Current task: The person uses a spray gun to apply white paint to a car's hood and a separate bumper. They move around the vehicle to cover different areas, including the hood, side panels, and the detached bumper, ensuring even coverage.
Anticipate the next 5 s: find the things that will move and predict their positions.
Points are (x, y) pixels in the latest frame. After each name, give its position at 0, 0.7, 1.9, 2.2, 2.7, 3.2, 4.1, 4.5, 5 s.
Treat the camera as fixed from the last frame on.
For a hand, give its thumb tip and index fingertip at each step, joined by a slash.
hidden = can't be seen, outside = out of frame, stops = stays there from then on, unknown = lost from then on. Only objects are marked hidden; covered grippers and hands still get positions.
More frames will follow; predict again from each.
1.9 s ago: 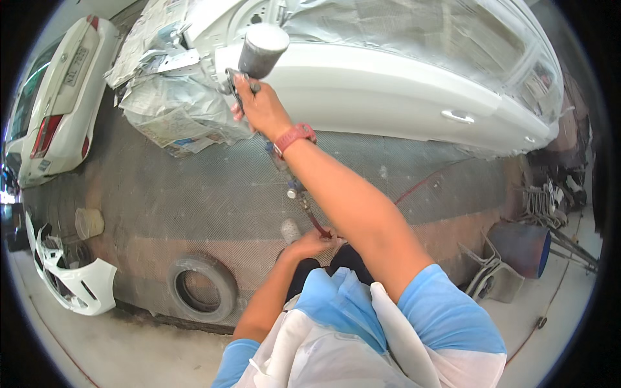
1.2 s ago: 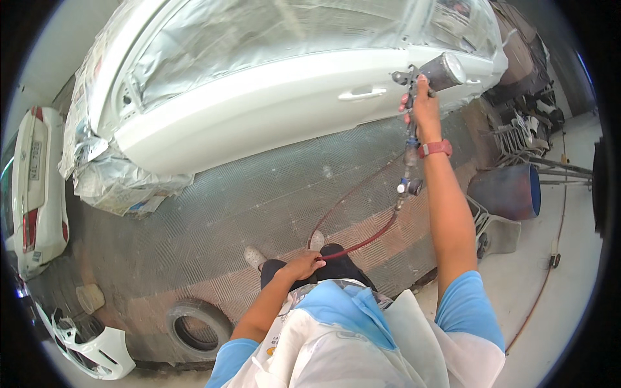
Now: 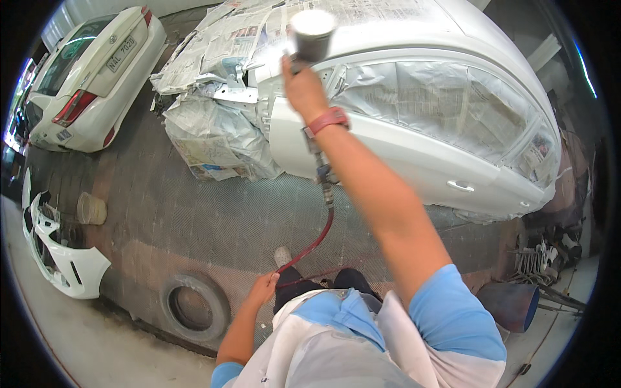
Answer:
paint spray gun with cup: (304, 50) (481, 25) (333, 77) (445, 60) (571, 138) (562, 77) outside (531, 26) (563, 87)
red air hose: (312, 245) (442, 229) (369, 243) (410, 246) (480, 235) (486, 178) (436, 119) (478, 138) (509, 167)
left hand: (279, 274)/(277, 278) (385, 257)/(376, 264) (330, 265)/(325, 266) (364, 259)/(357, 259) (427, 240)/(418, 238) (431, 233)/(427, 234) (415, 257)/(406, 254) (441, 247)/(436, 241) (493, 249)/(488, 248)
right hand: (284, 57)/(289, 73) (476, 10)/(468, 24) (326, 87)/(322, 100) (439, 62)/(427, 82) (571, 130)/(562, 133) (566, 65)/(559, 69) outside (526, 17)/(522, 20) (565, 80)/(561, 82)

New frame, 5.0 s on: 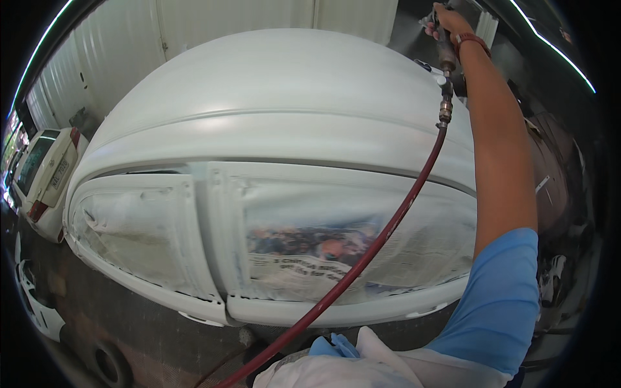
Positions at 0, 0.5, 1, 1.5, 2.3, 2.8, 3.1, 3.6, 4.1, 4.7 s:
paint spray gun with cup: (440, 24) (517, 93) (411, 20) (126, 51) (370, 9) (538, 129) (543, 153) (301, 24) (55, 148) (462, 146)
red air hose: (361, 264) (400, 277) (354, 284) (210, 258) (298, 316) (388, 312) (396, 339) (322, 338) (219, 333) outside
left hand: outside outside/(170, 387) (155, 384)/(151, 382) outside/(135, 387) (152, 366)/(148, 360) (216, 384)/(210, 379) (227, 383)/(222, 379) outside outside (200, 384)/(197, 384)
right hand: (432, 3)/(430, 18) (511, 75)/(506, 90) (396, 10)/(398, 27) (108, 48)/(115, 54) outside/(356, 17) (533, 113)/(525, 124) (533, 147)/(528, 162) (272, 14)/(288, 39) (38, 145)/(48, 148) (439, 133)/(422, 153)

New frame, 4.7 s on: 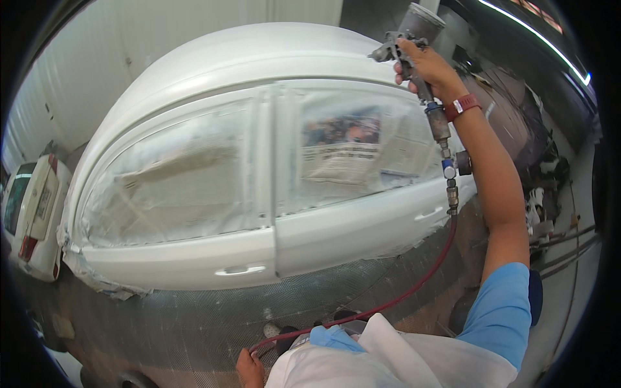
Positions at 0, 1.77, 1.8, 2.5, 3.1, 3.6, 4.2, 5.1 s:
paint spray gun with cup: (406, 44) (509, 141) (509, 141) (507, 155) (501, 167) (515, 168) (487, 199) (492, 205)
red air hose: (393, 302) (480, 259) (480, 258) (467, 271) (469, 281) (475, 256) (440, 305) (443, 296)
left hand: (254, 355)/(250, 357) (441, 292)/(438, 294) (444, 291)/(440, 293) (433, 294)/(427, 299) (438, 307)/(433, 311) (461, 288)/(457, 294) (433, 338)/(430, 347) (438, 328)/(438, 336)
right hand: (397, 38)/(394, 52) (508, 137)/(504, 141) (508, 138)/(504, 142) (505, 158)/(501, 165) (501, 172)/(496, 178) (512, 167)/(508, 171) (490, 207)/(482, 201) (489, 209)/(485, 215)

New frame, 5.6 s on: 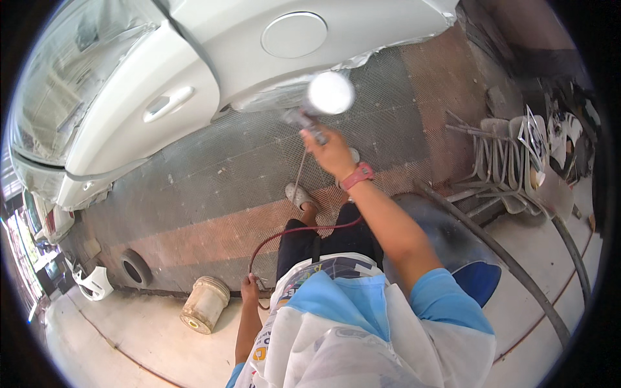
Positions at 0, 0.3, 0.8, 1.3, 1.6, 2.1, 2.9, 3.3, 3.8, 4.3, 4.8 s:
paint spray gun with cup: (315, 110) (450, 83) (373, 113) (246, 148) (241, 134) (293, 146) (523, 25) hidden hidden hidden outside
red air hose: (293, 230) (321, 195) (283, 207) (277, 214) (282, 197) (278, 208) (401, 168) (420, 121) (489, 128) (316, 195) (207, 276)
left hand: (250, 274)/(255, 280) (265, 246)/(263, 250) (251, 255)/(255, 260) (272, 240)/(271, 241) (272, 223)/(272, 226) (266, 237)/(265, 239) (323, 193)/(317, 190) (336, 149)/(331, 148) (382, 149)/(373, 146) (230, 260)/(225, 257) (147, 315)/(146, 311)
right hand: (303, 133)/(302, 127) (437, 84)/(426, 92) (355, 119)/(351, 122) (256, 156)/(250, 149) (252, 145)/(246, 137) (283, 161)/(286, 147) (530, 33)/(508, 36) unknown

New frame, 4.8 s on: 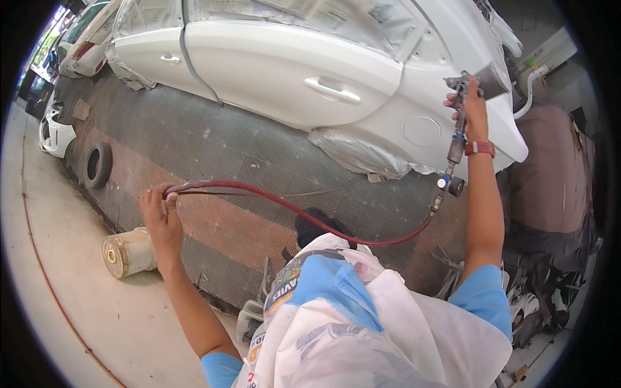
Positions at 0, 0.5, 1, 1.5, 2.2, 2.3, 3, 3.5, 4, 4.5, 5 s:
paint spray gun with cup: (471, 87) (233, 2) (203, 31) (397, 120) (198, 84) (190, 83) (320, 166) (209, 117) (275, 148) (239, 137) (261, 140)
red air hose: (296, 210) (196, 178) (189, 191) (224, 189) (178, 190) (178, 190) (219, 179) (182, 196) (214, 198) (203, 189) (214, 195)
left hand: (173, 191)/(170, 187) (119, 201)/(119, 200) (121, 187)/(123, 188) (164, 173)/(164, 173) (137, 216)/(138, 220) (136, 221)/(137, 225) (166, 198)/(165, 201) (152, 225)/(152, 229) (178, 230)/(174, 223) (184, 221)/(175, 210) (186, 218)/(181, 207)
right hand: (472, 75)/(454, 84) outside/(225, 15) (194, 32)/(199, 47) (389, 113)/(380, 124) (186, 90)/(196, 79) (177, 89)/(187, 80) (316, 158)/(314, 159) (200, 120)/(208, 111) (264, 147)/(271, 146) (231, 138)/(237, 131) (253, 143)/(260, 139)

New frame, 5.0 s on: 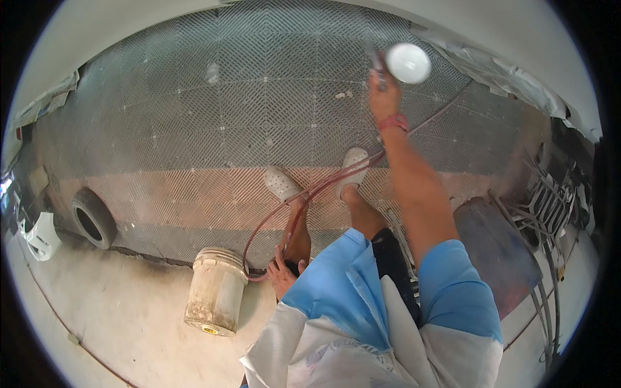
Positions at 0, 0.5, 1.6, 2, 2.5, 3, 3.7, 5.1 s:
paint spray gun with cup: (388, 64) (490, 130) hidden hidden hidden hidden (524, 343) hidden
red air hose: (315, 189) (340, 215) (359, 247) (348, 254) (424, 138) (295, 214) (456, 180) (589, 252)
left hand: (302, 261)/(275, 246) (289, 261)/(272, 253) (202, 269)/(195, 256) (177, 251)/(170, 227) (212, 279)/(252, 242) (163, 228)/(158, 219) (430, 191)/(394, 162) unknown
right hand: (371, 72)/(379, 59) (477, 127)/(473, 120) unknown

